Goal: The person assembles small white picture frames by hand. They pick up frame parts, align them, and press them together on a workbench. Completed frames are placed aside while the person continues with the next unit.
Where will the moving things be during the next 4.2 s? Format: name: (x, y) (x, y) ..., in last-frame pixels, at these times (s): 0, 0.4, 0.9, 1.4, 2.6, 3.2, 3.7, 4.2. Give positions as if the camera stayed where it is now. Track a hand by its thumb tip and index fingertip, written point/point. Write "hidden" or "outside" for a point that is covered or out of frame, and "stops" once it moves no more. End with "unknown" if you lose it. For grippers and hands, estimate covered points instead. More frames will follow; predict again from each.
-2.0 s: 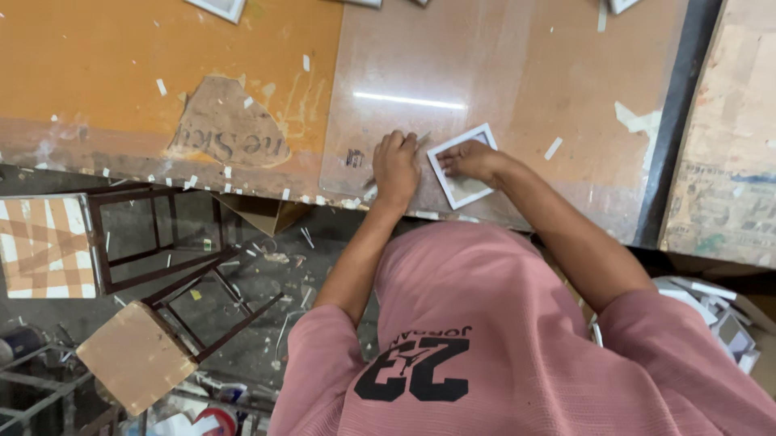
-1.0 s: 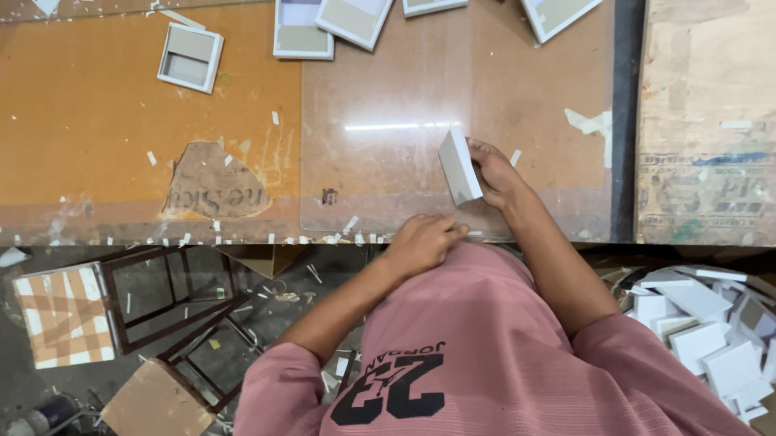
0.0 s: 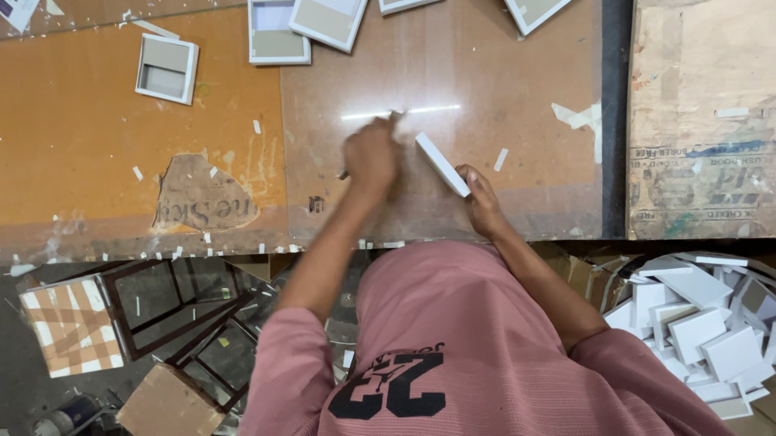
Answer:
small white square frame box: (443, 166) (434, 171) (431, 184) (425, 191) (434, 176) (446, 193) (433, 187) (436, 194)
flat narrow metal smoothing tool: (371, 145) (423, 188) (419, 196) (376, 185) (411, 182) (380, 155) (438, 210) (394, 156)
left hand: (395, 139)/(393, 124) (444, 188)/(440, 167) (428, 198)/(428, 179) (390, 160)/(394, 148) (427, 178)/(431, 183) (396, 154)/(399, 150) (449, 203)/(446, 205) (413, 151)/(417, 148)
right hand: (467, 178)/(453, 188) (446, 214)/(440, 190) (437, 207)/(433, 190) (442, 202)/(433, 189) (445, 217)/(446, 165) (442, 205)/(440, 182) (452, 218)/(439, 197) (450, 226)/(478, 150)

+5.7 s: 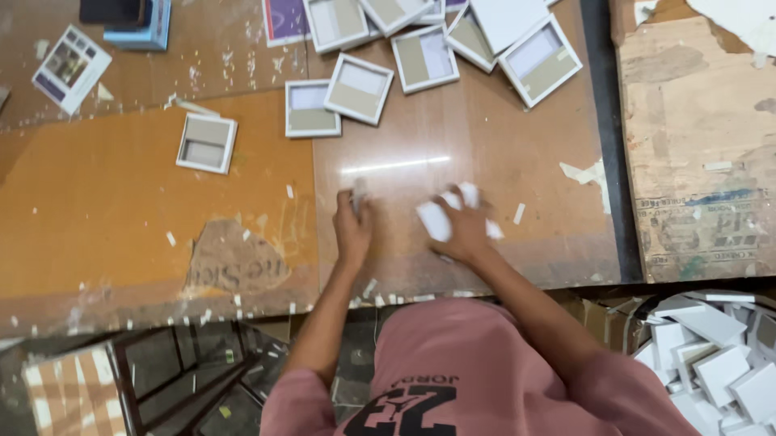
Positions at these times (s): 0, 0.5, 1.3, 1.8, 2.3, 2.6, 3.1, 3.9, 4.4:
small white square frame box: (359, 88) (372, 107) (436, 200) (454, 208) (452, 203) (454, 200) (458, 200) (439, 197) (433, 209)
flat narrow metal smoothing tool: (358, 208) (383, 168) (384, 205) (440, 236) (421, 226) (432, 219) (431, 215) (406, 203) (366, 175)
left hand: (370, 196)/(358, 190) (396, 151)/(389, 135) (387, 201)/(397, 184) (439, 239)/(460, 221) (423, 224)/(430, 208) (432, 217)/(439, 197) (438, 210)/(440, 196) (417, 199)/(424, 191) (384, 172)/(377, 181)
right hand: (435, 244)/(441, 196) (563, 231)/(591, 210) (417, 213)/(424, 192) (470, 190)/(442, 184) (438, 244)/(437, 231) (443, 229)/(438, 215) (451, 234)/(442, 212) (440, 237)/(434, 223) (449, 226)/(433, 215)

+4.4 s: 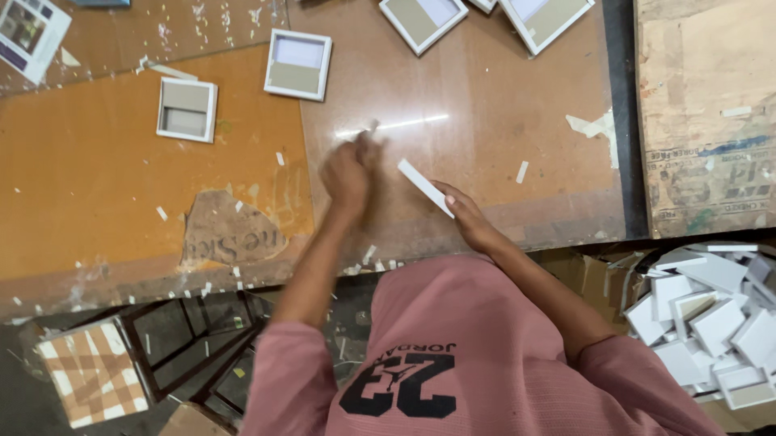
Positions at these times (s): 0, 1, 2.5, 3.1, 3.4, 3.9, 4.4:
small white square frame box: (427, 189) (461, 161) (434, 183) (426, 179) (436, 191) (436, 191) (442, 184)
flat narrow metal smoothing tool: (359, 150) (421, 197) (379, 190) (380, 221) (370, 195) (390, 233) (393, 148)
left hand: (378, 146)/(371, 157) (425, 201)/(435, 190) (388, 184)/(393, 170) (395, 219)/(403, 209) (385, 189)/(390, 176) (401, 237)/(409, 226) (417, 160)/(425, 151)
right hand: (450, 200)/(434, 188) (444, 198)/(494, 163) (427, 217)/(426, 197) (431, 215)/(428, 176) (441, 221)/(434, 194) (440, 212)/(430, 196) (454, 214)/(432, 200)

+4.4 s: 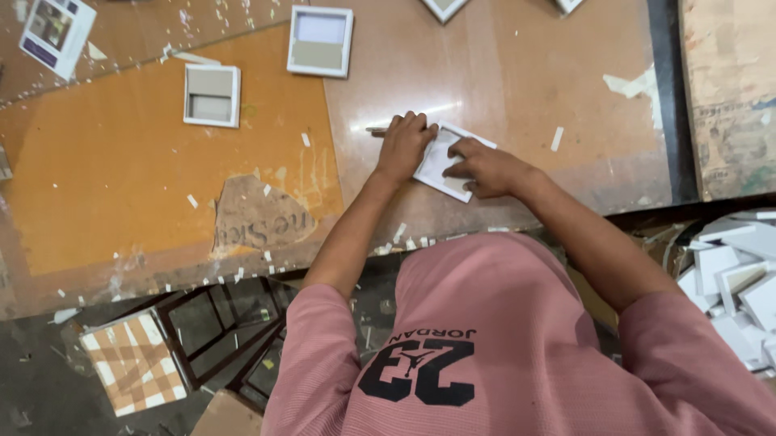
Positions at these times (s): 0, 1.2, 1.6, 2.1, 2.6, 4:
small white square frame box: (455, 161) (429, 131) (448, 136) hidden hidden hidden
small white square frame box: (569, 4) (569, 4) (569, 4) (569, 4) (569, 4) (460, 170)
flat narrow metal smoothing tool: (403, 130) (402, 190) (437, 218) (427, 215) (429, 218) (417, 219)
left hand: (427, 139)/(435, 129) (409, 174)/(410, 170) (445, 221)/(449, 214) (441, 212)/(444, 203) (439, 214)/(440, 204) (437, 209)/(445, 194)
right hand: (470, 191)/(446, 178) (423, 146)/(447, 117) (440, 132)/(456, 121) (752, 262)/outside (528, 43)/(546, 19) (478, 191)/(438, 161)

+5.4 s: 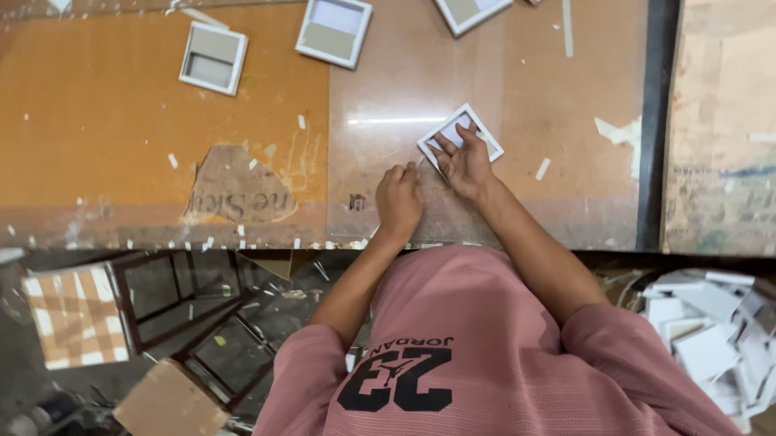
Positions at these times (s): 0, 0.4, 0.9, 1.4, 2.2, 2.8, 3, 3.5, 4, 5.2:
small white square frame box: (461, 144) (456, 149) (457, 183) (460, 184) (471, 209) (459, 173) (466, 195) (491, 196) (463, 177) (460, 191)
flat narrow metal smoothing tool: (404, 188) (422, 215) (388, 182) (410, 186) (452, 194) (465, 195) (405, 176) (450, 198) (461, 195) (418, 163)
left hand: (414, 179)/(414, 163) (441, 203)/(443, 197) (408, 175)/(407, 166) (463, 168)/(464, 162) (461, 191)/(467, 172) (464, 195)/(471, 181) (414, 173)/(420, 155) (457, 194)/(461, 177) (461, 200)/(473, 177) (440, 150)/(437, 147)
right hand: (459, 129)/(464, 119) (458, 119)/(448, 118) (443, 219)/(433, 188) (445, 219)/(449, 212) (479, 221)/(472, 205) (485, 189)/(472, 198) (488, 211)/(491, 215) (457, 221)/(459, 205) (478, 195)/(465, 188) (448, 205)/(448, 173)

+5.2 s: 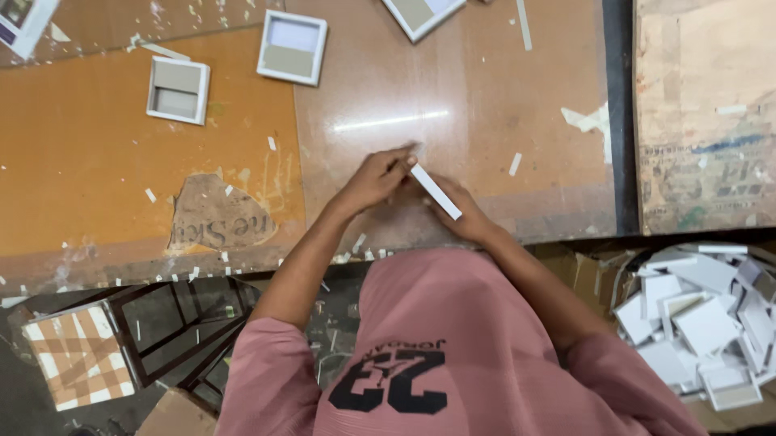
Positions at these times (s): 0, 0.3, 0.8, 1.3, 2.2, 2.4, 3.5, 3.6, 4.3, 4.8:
small white square frame box: (435, 191) (419, 174) (429, 180) (422, 179) (432, 184) (428, 182) (437, 170) (440, 175) (462, 175) hidden
flat narrow metal smoothing tool: (390, 167) (416, 193) (372, 150) (406, 188) (418, 187) (444, 216) (409, 226) (404, 210) (359, 202) (325, 197)
left hand: (410, 153)/(408, 149) (438, 193)/(434, 182) (386, 142)/(385, 132) (430, 193)/(426, 180) (440, 185)/(433, 172) (461, 216)/(459, 197) (421, 213)/(425, 210) (420, 192)/(424, 185) (376, 213)/(388, 203) (343, 187)/(343, 176)
right hand: (425, 206)/(423, 173) (436, 230)/(436, 185) (435, 204)/(430, 178) (441, 231)/(440, 177) (440, 222)/(439, 173) (441, 215)/(434, 177) (443, 209)/(474, 142) (443, 211)/(472, 140) (472, 214)/(496, 165) (640, 232)/(724, 249)

